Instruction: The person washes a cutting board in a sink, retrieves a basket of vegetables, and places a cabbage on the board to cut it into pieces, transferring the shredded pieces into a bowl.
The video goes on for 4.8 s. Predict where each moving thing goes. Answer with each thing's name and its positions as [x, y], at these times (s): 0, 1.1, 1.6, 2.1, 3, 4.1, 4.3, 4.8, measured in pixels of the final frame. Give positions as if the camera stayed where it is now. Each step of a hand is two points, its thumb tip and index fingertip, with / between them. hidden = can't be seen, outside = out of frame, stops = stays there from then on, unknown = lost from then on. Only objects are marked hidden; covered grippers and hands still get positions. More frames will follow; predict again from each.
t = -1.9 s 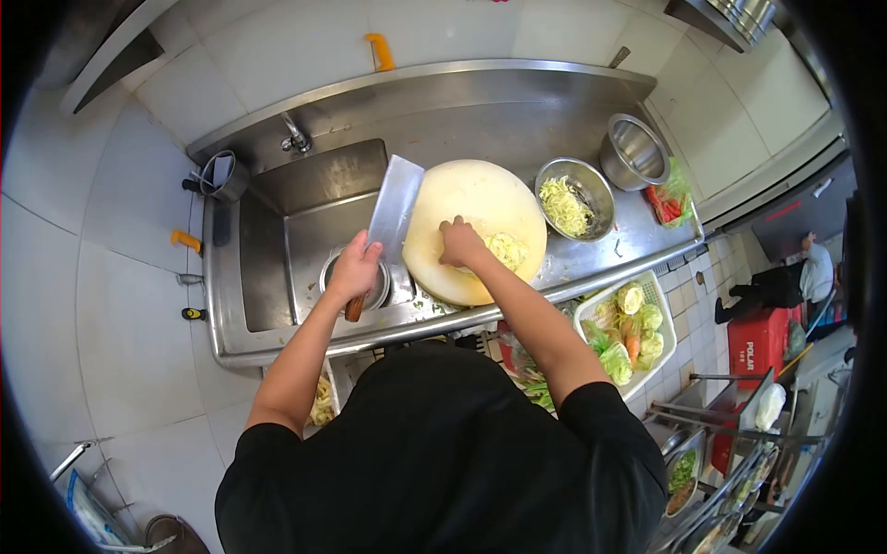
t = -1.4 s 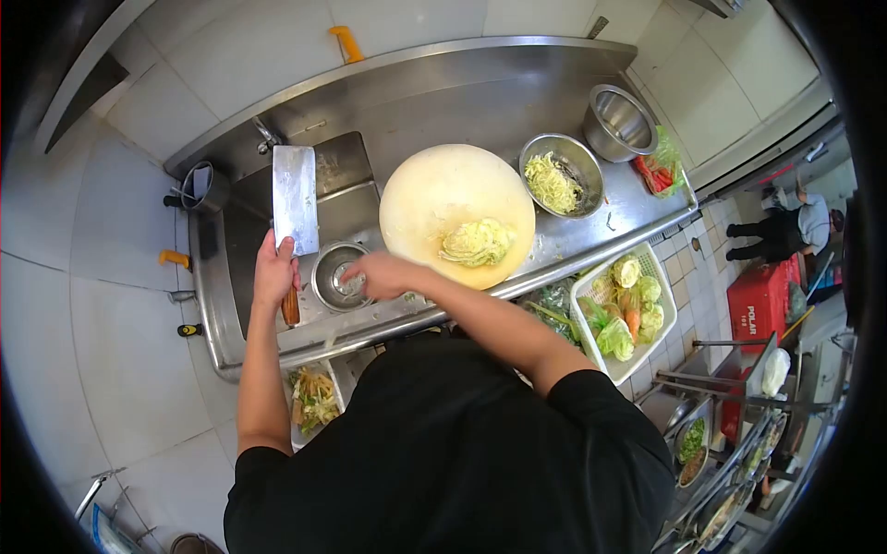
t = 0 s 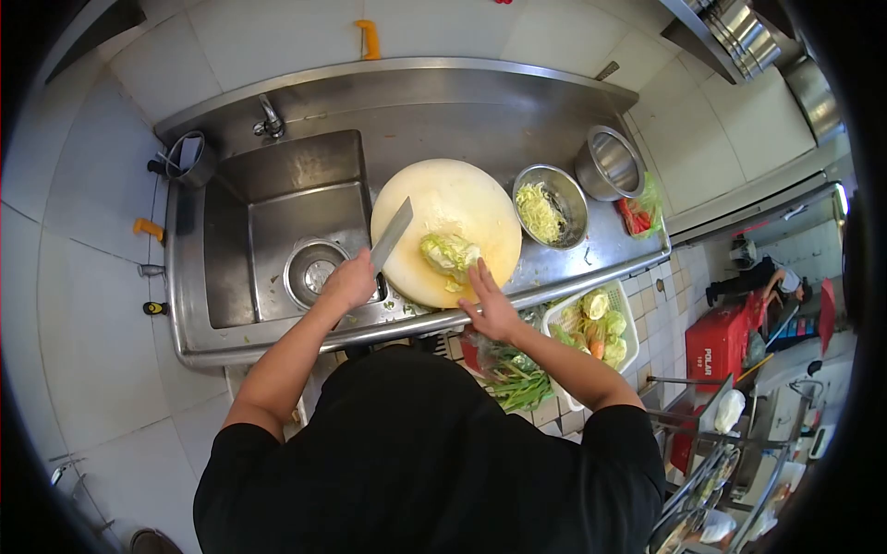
steel cleaver with wooden handle: [388, 240] [407, 254] [408, 254] [411, 251] [418, 252] [424, 251] [427, 250] [430, 259]
pale yellow-green cabbage piece: [450, 256] [456, 260] [469, 274] stops
left hand: [370, 268]/[364, 264] [387, 280]/[383, 270] [386, 269]/[381, 258] [385, 273]/[382, 261] [399, 276]/[392, 266] [406, 283]/[396, 274] [407, 279]/[397, 270] [412, 286]/[403, 278]
right hand: [464, 298]/[472, 270] [428, 264]/[427, 256] [424, 267]/[436, 252] [421, 266]/[428, 255] [428, 269]/[429, 262] [436, 269]/[438, 266] stops

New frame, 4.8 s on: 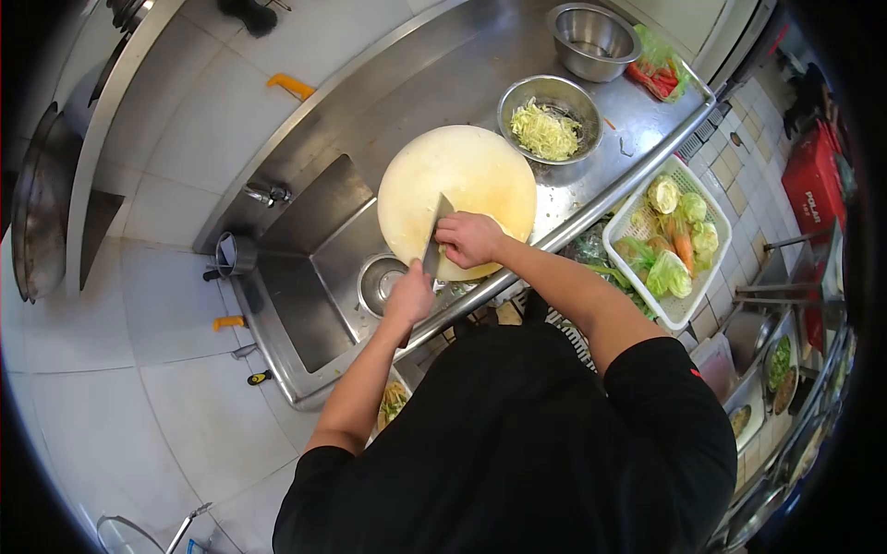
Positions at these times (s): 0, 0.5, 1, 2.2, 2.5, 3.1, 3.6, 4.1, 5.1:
steel cleaver with wooden handle: [435, 241] [437, 241] [435, 241] [435, 228] [439, 228] [443, 237] [445, 227] [450, 234] [429, 223]
pale yellow-green cabbage piece: [468, 234] [470, 235] [467, 234] [465, 237] [465, 237] [464, 238] [465, 238] [469, 233] [447, 229]
left hand: [428, 275]/[419, 271] [430, 274]/[421, 271] [425, 271]/[415, 267] [426, 268]/[416, 264] [429, 267]/[418, 264] [436, 272]/[426, 269] [438, 269]/[427, 265] [445, 269]/[434, 266] [416, 259]/[409, 255]
right hand: [449, 247]/[445, 243] [450, 245]/[447, 240] [451, 242]/[450, 240] [453, 244]/[453, 239] [454, 244]/[453, 239] [456, 243]/[454, 238] [459, 241]/[456, 237] [462, 239]/[460, 232] [449, 232]/[444, 228]

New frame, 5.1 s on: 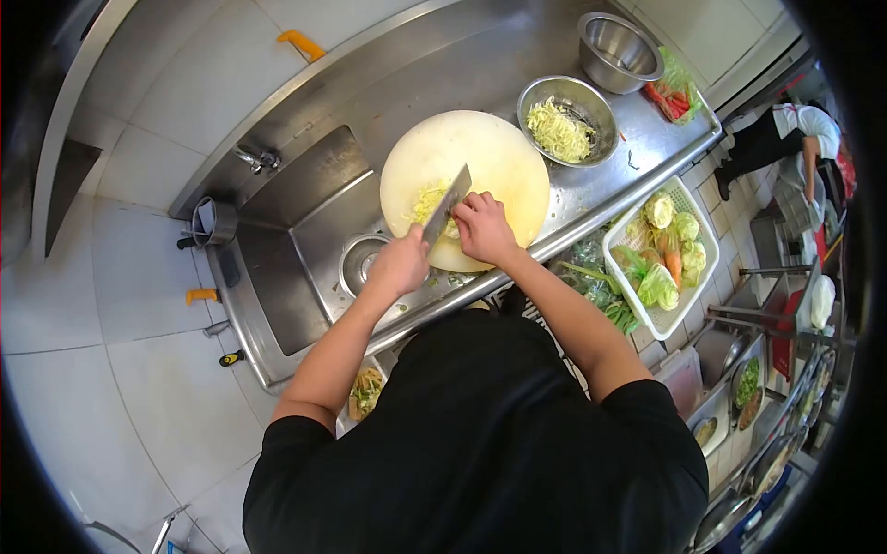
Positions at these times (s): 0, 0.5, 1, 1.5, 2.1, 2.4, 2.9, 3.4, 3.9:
left hand: [426, 246]/[417, 241] [422, 246]/[412, 241] [433, 254]/[425, 249] [434, 252]/[422, 247] [437, 248]/[424, 242] [437, 247]/[423, 241] [440, 260]/[429, 254] [438, 250]/[426, 242] [440, 255]/[428, 246]

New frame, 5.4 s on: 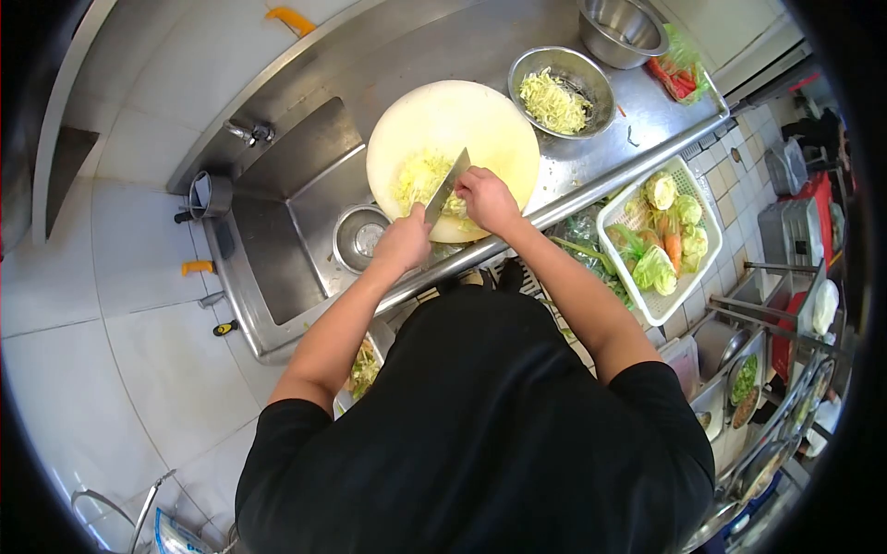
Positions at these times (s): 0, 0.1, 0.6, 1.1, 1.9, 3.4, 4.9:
right hand: [462, 190]/[462, 189] [464, 192]/[463, 190] [466, 192]/[466, 191] [469, 194]/[468, 193] [467, 199]/[466, 192] [469, 199]/[471, 195] [477, 211]/[468, 204]

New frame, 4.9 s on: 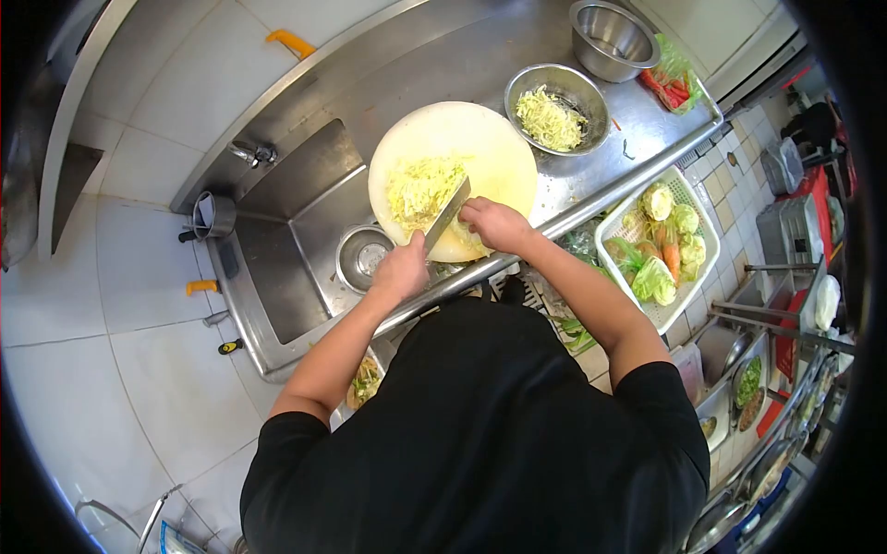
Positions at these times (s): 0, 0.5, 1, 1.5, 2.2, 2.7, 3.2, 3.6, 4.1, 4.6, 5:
steel cleaver with wooden handle: [445, 217] [444, 223] [447, 223] [452, 221] [458, 224] [460, 219] [466, 215] [467, 223] [456, 217] [455, 229] [456, 222]
left hand: [425, 253]/[417, 244] [425, 257]/[416, 251] [427, 260]/[417, 254] [434, 256]/[424, 250] [440, 256]/[430, 251] [444, 260]/[435, 256] [448, 256]/[436, 250] [446, 256]/[436, 251] [436, 258]/[426, 251] [437, 264]/[426, 261] [432, 258]/[423, 253]

